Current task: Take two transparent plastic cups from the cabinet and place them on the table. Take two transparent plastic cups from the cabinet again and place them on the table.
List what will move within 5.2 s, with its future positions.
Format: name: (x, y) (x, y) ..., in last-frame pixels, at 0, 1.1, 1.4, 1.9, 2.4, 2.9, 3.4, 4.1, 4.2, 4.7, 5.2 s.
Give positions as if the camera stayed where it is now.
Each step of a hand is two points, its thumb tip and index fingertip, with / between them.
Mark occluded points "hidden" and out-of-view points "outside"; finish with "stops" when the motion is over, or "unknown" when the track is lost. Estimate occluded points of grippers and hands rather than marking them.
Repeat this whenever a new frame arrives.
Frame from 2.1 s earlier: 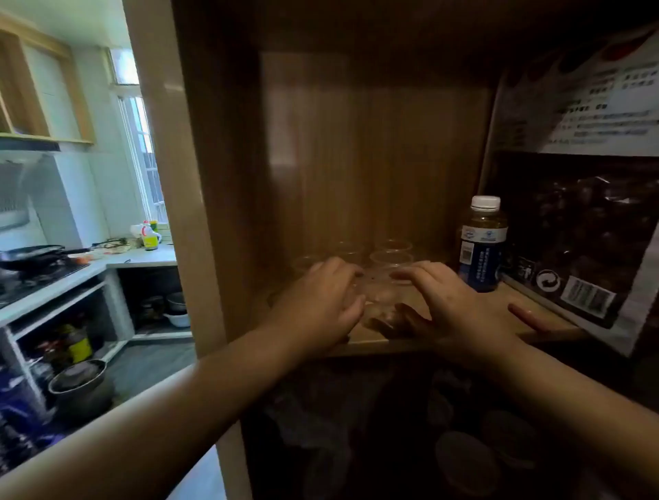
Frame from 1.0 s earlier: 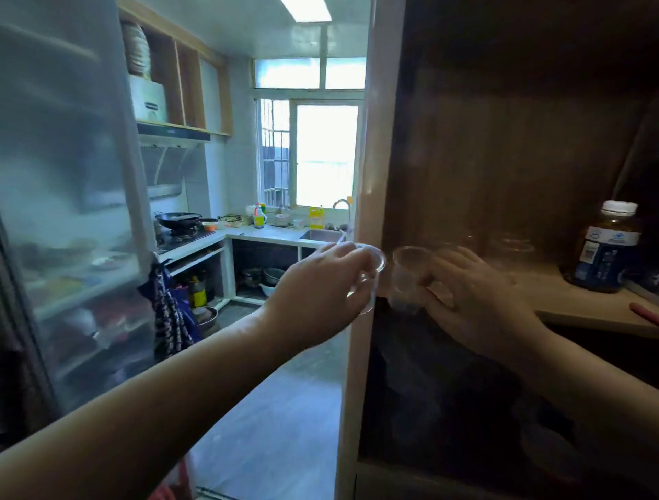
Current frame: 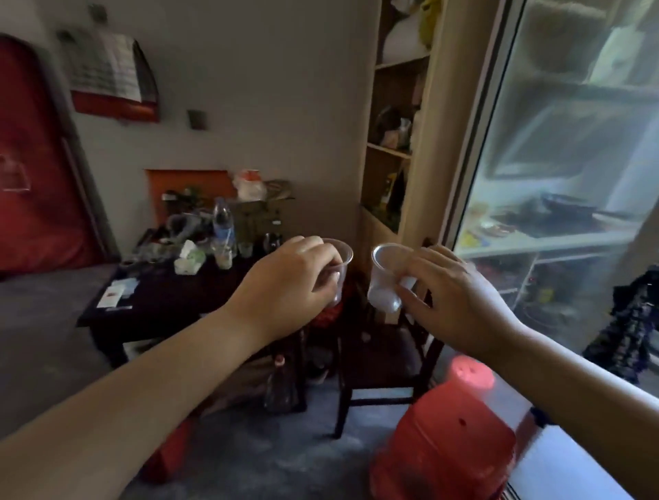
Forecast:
transparent plastic cup: (333, 270) (273, 214) (265, 216) (256, 225) (254, 241) (251, 251) (250, 258) (253, 235) hidden hidden hidden
transparent plastic cup: (388, 276) (291, 212) (277, 211) (267, 223) (266, 240) (267, 251) (266, 254) (264, 238) (264, 238) hidden hidden
left hand: (337, 269)/(336, 271) (274, 213)/(275, 214) (265, 216)/(267, 216) (258, 224)/(260, 226) (257, 241)/(257, 244) (253, 254)/(254, 253) (254, 261)/(254, 260) (256, 232)/(255, 227) (258, 222)/(256, 215) (269, 188)/(273, 178) (338, 191)/(357, 175)
right hand: (397, 286)/(394, 275) (295, 218)/(293, 216) (281, 215)/(280, 216) (269, 226)/(268, 228) (268, 244)/(269, 246) (269, 254)/(268, 256) (270, 257)/(268, 259) (268, 230)/(267, 228) (267, 220)/(267, 217) (270, 190)/(281, 181) (353, 203)/(374, 185)

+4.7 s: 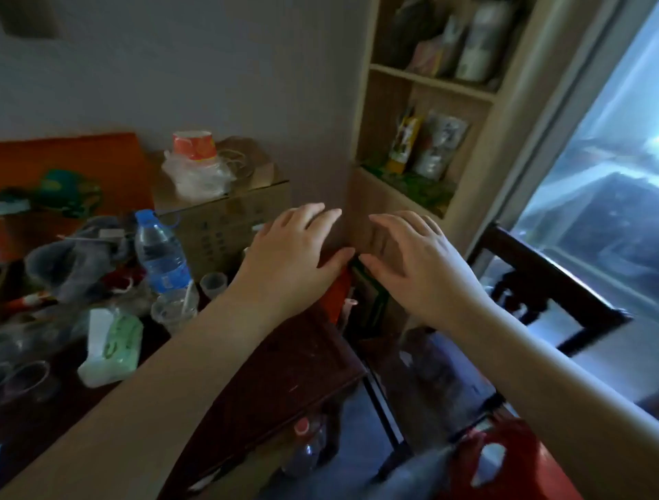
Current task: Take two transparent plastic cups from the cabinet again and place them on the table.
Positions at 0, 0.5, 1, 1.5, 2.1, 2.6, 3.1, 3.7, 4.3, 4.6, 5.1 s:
left hand: (352, 246)/(340, 201) outside unknown

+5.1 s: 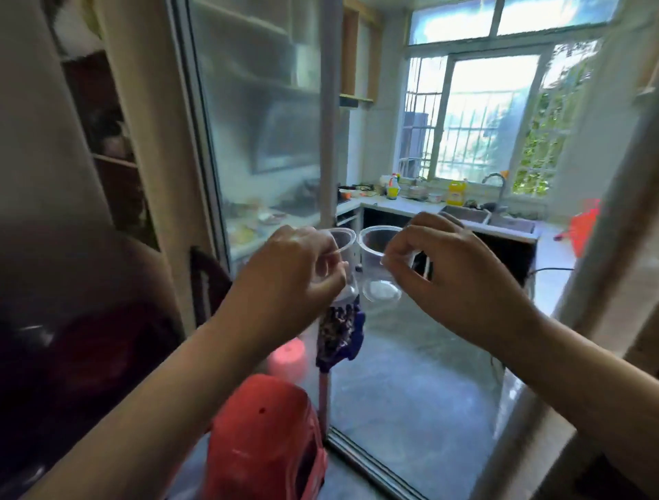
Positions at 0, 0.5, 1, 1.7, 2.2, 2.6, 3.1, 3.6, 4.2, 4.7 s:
transparent plastic cup: (339, 265) outside outside outside outside outside outside outside outside outside
transparent plastic cup: (381, 264) outside outside outside outside outside outside outside outside outside
left hand: (348, 266)/(336, 271) outside outside outside outside outside outside outside outside outside
right hand: (387, 257)/(390, 264) outside outside outside outside outside outside outside outside outside

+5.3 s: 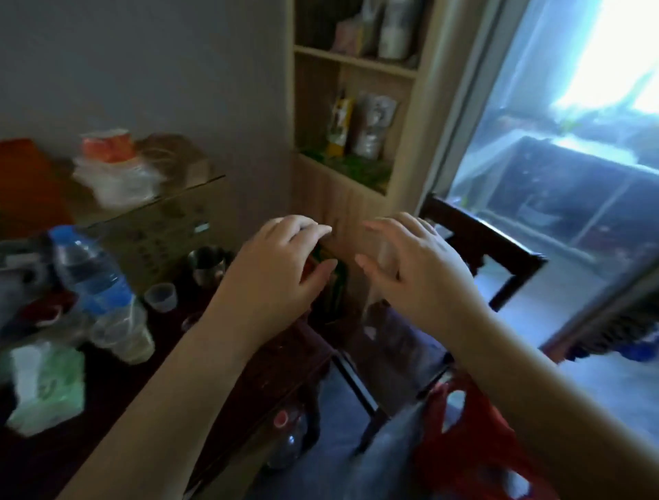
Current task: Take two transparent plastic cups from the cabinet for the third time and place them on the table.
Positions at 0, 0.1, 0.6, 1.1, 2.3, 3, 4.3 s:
left hand: (332, 259)/(328, 226) (410, 255)/(402, 214) unknown
right hand: (357, 254)/(363, 225) (438, 245)/(443, 212) unknown

